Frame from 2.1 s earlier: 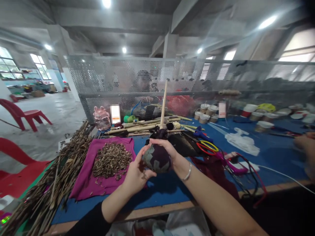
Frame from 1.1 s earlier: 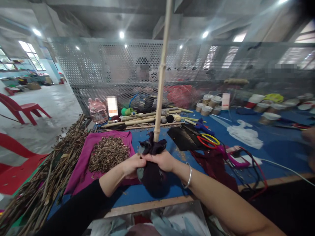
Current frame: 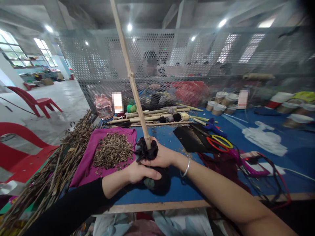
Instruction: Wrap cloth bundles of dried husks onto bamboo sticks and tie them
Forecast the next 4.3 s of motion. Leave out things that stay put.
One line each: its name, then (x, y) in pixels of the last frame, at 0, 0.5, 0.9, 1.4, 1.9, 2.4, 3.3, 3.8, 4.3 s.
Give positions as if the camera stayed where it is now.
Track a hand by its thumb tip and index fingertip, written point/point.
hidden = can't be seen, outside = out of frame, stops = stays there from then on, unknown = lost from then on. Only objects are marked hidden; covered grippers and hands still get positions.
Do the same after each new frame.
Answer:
dark cloth bundle on bamboo stick: (153, 168) (151, 153) (150, 154) (149, 153) (150, 152) (150, 154) (154, 160) (152, 155) (155, 159)
left hand: (159, 176)/(161, 168) (159, 152)/(157, 146) (158, 153)/(156, 148) (154, 153)/(157, 148) unknown
right hand: (141, 164)/(141, 161) (159, 136)/(151, 136) (161, 152)/(156, 153) (151, 151)/(154, 150) (156, 152)/(153, 150) (157, 142)/(158, 138) (165, 153)/(162, 147) (154, 164)/(145, 151) (166, 141)/(160, 134)

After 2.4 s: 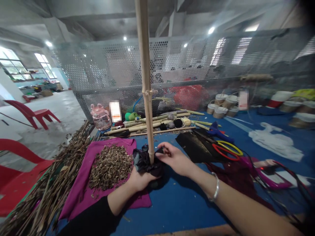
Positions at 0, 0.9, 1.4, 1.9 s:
dark cloth bundle on bamboo stick: (152, 170) (157, 178) (155, 172) (158, 177)
left hand: (162, 172)/(161, 167) (168, 180)/(171, 178) unknown
right hand: (159, 156)/(160, 151) (170, 169)/(165, 162) (157, 183)/(146, 166) (170, 155)/(162, 147)

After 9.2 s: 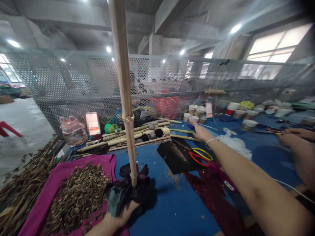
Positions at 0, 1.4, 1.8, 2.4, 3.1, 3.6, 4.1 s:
dark cloth bundle on bamboo stick: hidden (133, 200) (134, 200) (138, 179) (141, 196) (136, 185) (134, 194)
blue glue gun: (192, 127) (189, 139) stops
right hand: (193, 134)/(192, 120) outside/(127, 197) (124, 224)/(111, 211) (145, 184)/(144, 182) (146, 182)/(142, 181) (124, 166)/(119, 183) (124, 171)/(120, 177)

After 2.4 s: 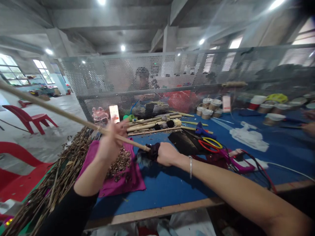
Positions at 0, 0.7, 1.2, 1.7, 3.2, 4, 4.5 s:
dark cloth bundle on bamboo stick: (153, 153) (156, 155) (152, 150) (151, 156) (145, 168) (127, 154) (121, 151)
right hand: (158, 157)/(157, 157) (159, 155)/(156, 155) (144, 138)/(140, 150) (143, 142)/(140, 148) (143, 160)/(136, 154) (151, 128)/(146, 132) (150, 156)/(157, 162)

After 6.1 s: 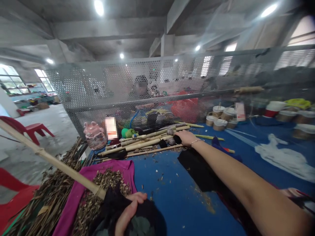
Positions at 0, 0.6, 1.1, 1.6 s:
dark cloth bundle on bamboo stick: (128, 214) (133, 230) outside outside
black yarn ball: (177, 138) (180, 144) (154, 220) (159, 235)
left hand: (134, 199)/(140, 201) (145, 208)/(151, 214) outside outside
right hand: (184, 143)/(175, 138) (182, 147)/(175, 141) (161, 219)/(146, 197) (163, 210)/(167, 210)

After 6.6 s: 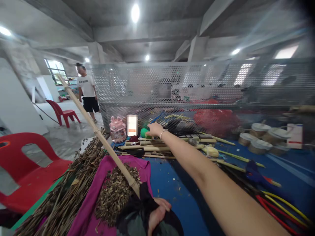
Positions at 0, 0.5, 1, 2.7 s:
dark cloth bundle on bamboo stick: hidden (149, 229) hidden outside
light green yarn ball: (150, 132) (168, 142) (173, 208) (170, 201)
right hand: (148, 131)/(149, 128) (168, 133)/(163, 145) (179, 189)/(165, 201) unknown

